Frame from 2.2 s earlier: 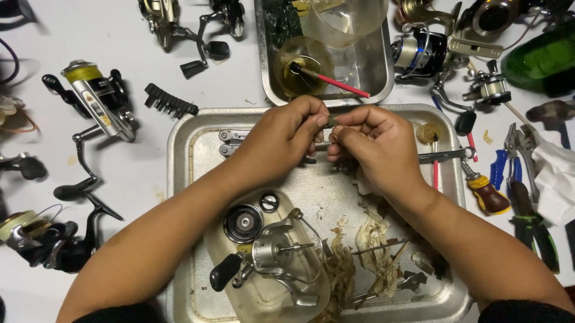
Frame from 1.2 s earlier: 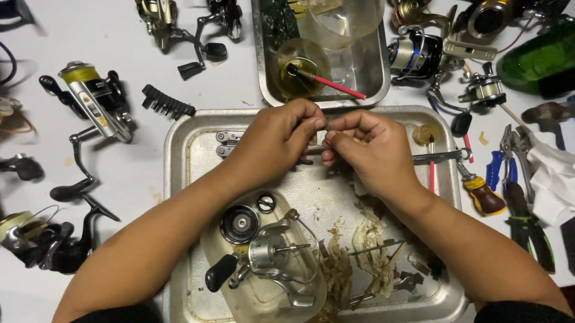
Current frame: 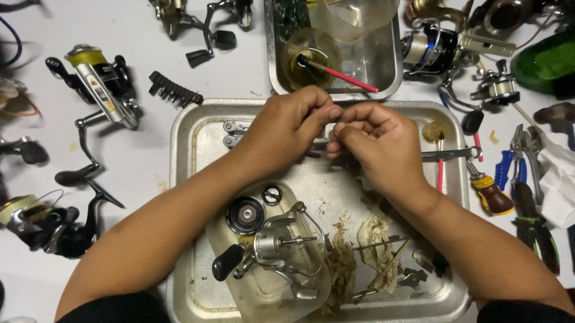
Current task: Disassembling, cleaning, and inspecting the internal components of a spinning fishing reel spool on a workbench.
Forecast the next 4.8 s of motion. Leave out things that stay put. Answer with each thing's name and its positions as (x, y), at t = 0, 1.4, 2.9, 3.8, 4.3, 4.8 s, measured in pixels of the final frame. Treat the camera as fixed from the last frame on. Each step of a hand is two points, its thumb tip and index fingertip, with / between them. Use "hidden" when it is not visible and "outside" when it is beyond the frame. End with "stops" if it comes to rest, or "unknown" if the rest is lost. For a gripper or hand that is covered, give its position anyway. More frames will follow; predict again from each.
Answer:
thin metal retaining ring: (332, 129) (334, 137) (342, 120) (343, 120) (337, 126) (334, 130)
left hand: (331, 111)/(331, 115) (340, 117)/(325, 124) (325, 95)/(324, 103) (332, 107)/(329, 108) (334, 117)/(334, 121) (337, 118)/(331, 124)
right hand: (338, 127)/(340, 117) (340, 132)/(341, 131) (348, 117)/(350, 119) (351, 114)/(350, 114) (344, 121)/(345, 118) (341, 122)/(344, 125)

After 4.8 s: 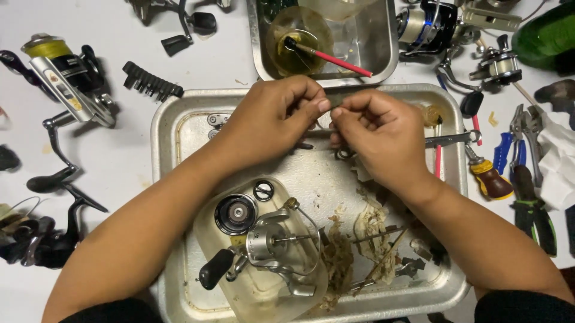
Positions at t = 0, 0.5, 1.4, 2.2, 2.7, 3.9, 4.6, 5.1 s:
thin metal retaining ring: (326, 120) (327, 109) (327, 113) (327, 116) (328, 113) (331, 112) (330, 114) (330, 109)
small dark sandpaper strip: (333, 103) (331, 95) (330, 91) (332, 96) (331, 100) (332, 101) (332, 96) (314, 74)
left hand: (328, 107)/(322, 114) (321, 97)/(325, 99) (318, 96)/(321, 97) (319, 98)/(324, 99) (319, 102)/(323, 99) (324, 103)/(329, 100) (323, 102)/(325, 103) (307, 70)/(313, 80)
right hand: (333, 112)/(337, 115) (334, 113)/(333, 97) (330, 112)/(331, 97) (329, 114)/(328, 102) (332, 112)/(332, 98) (335, 110)/(337, 96) (336, 113)/(335, 103) (342, 106)/(341, 94)

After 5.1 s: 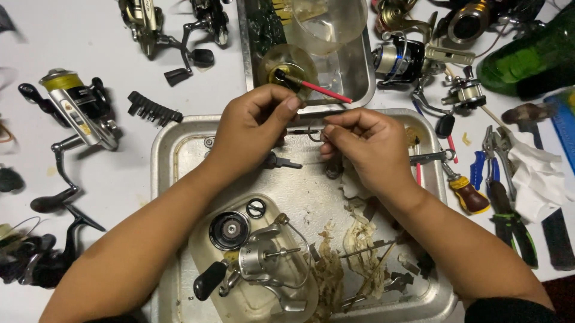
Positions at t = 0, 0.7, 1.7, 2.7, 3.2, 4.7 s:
thin metal retaining ring: (317, 132) (319, 128) (319, 129) (351, 139) hidden hidden
small dark sandpaper strip: (301, 102) hidden (314, 117) (283, 194) stops
black reel spool with green line: (229, 231) (229, 231) (229, 231) (229, 231) (229, 231) (318, 150)
left hand: (295, 99)/(301, 107) (300, 108)/(303, 108) (305, 119)/(308, 101) (299, 194)/(306, 180) (237, 172)/(246, 158) (331, 187)/(335, 140)
right hand: (328, 129)/(326, 119) (330, 124)/(330, 111) (326, 132)/(324, 108) (355, 138)/(351, 132) (274, 222)/(257, 209) (334, 143)/(322, 145)

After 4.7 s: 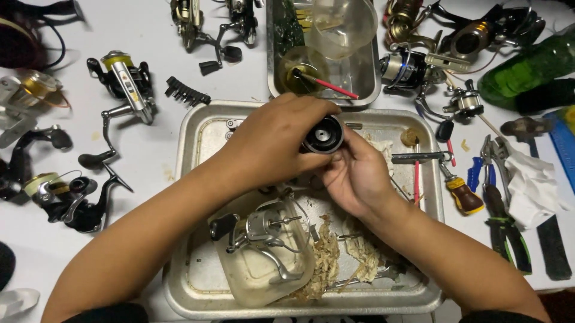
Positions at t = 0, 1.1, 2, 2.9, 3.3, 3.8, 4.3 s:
black reel spool with green line: (323, 135) (315, 129) (298, 116) (233, 126) (213, 146) (221, 157) (221, 155)
left hand: (331, 160)/(336, 119) (317, 150)/(337, 112) (301, 132)/(301, 96) (217, 126)/(231, 101) (221, 165)/(228, 138) (218, 171)/(226, 156) (227, 175)/(237, 144)
right hand: (337, 126)/(326, 127) (341, 120)/(321, 125) (338, 124)/(315, 124) (328, 149)/(314, 125) (321, 147)/(312, 126) (311, 142)/(304, 128) (311, 141)/(308, 117)

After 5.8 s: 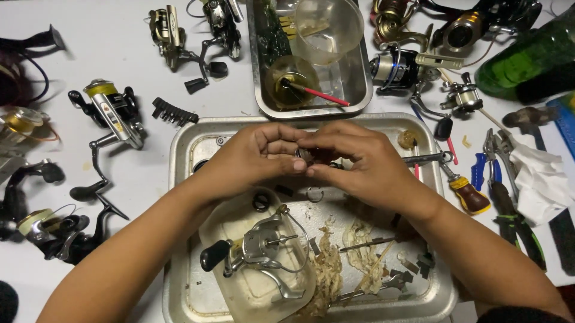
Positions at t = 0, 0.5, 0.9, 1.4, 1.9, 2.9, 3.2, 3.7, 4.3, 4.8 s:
stack of silver drag washers: (304, 155) (305, 147) (305, 144) (302, 147) (295, 151) (286, 148) (287, 150) (287, 150) (285, 147) (286, 143)
left hand: (304, 167)/(310, 136) (304, 154)/(310, 127) (302, 148)/(311, 121) (294, 154)/(308, 129) (286, 157)/(301, 133) (284, 160)/(295, 133) (283, 160)/(294, 133) (285, 161)/(294, 131) (283, 159)/(291, 131) (264, 136)/(288, 127)
right hand: (308, 168)/(302, 139) (310, 162)/(307, 130) (312, 158)/(309, 125) (312, 160)/(309, 129) (317, 165)/(315, 132) (318, 155)/(316, 124) (322, 153)/(316, 123) (323, 154)/(318, 126) (318, 160)/(315, 126) (318, 151)/(318, 120)

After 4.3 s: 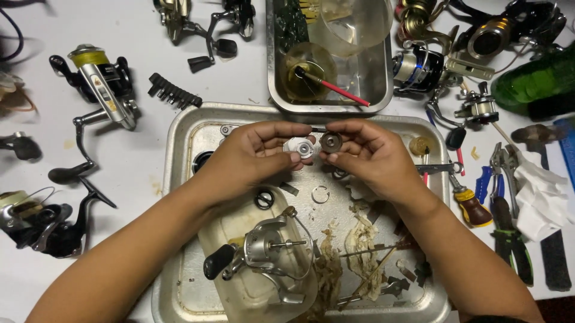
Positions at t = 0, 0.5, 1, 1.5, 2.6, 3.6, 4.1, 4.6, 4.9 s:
stack of silver drag washers: (300, 149) (299, 143) (298, 142) (304, 148) (310, 156) stops
dark round metal washer: (331, 142) (334, 140) (321, 153) hidden hidden hidden hidden hidden hidden
left hand: (297, 162)/(308, 131) (277, 134)/(303, 125) (277, 137)/(302, 124) (290, 159)/(310, 129) (293, 164)/(312, 142) (287, 165)/(310, 140) (288, 157)/(311, 137) (289, 158)/(312, 138) (298, 166)/(313, 138)
right hand: (331, 163)/(331, 126) (333, 154)/(337, 121) (326, 165)/(324, 144) (314, 164)/(316, 137) (320, 166)/(325, 136) (327, 162)/(329, 143) (328, 160)/(331, 142) (327, 162)/(328, 145) (321, 162)/(324, 144)

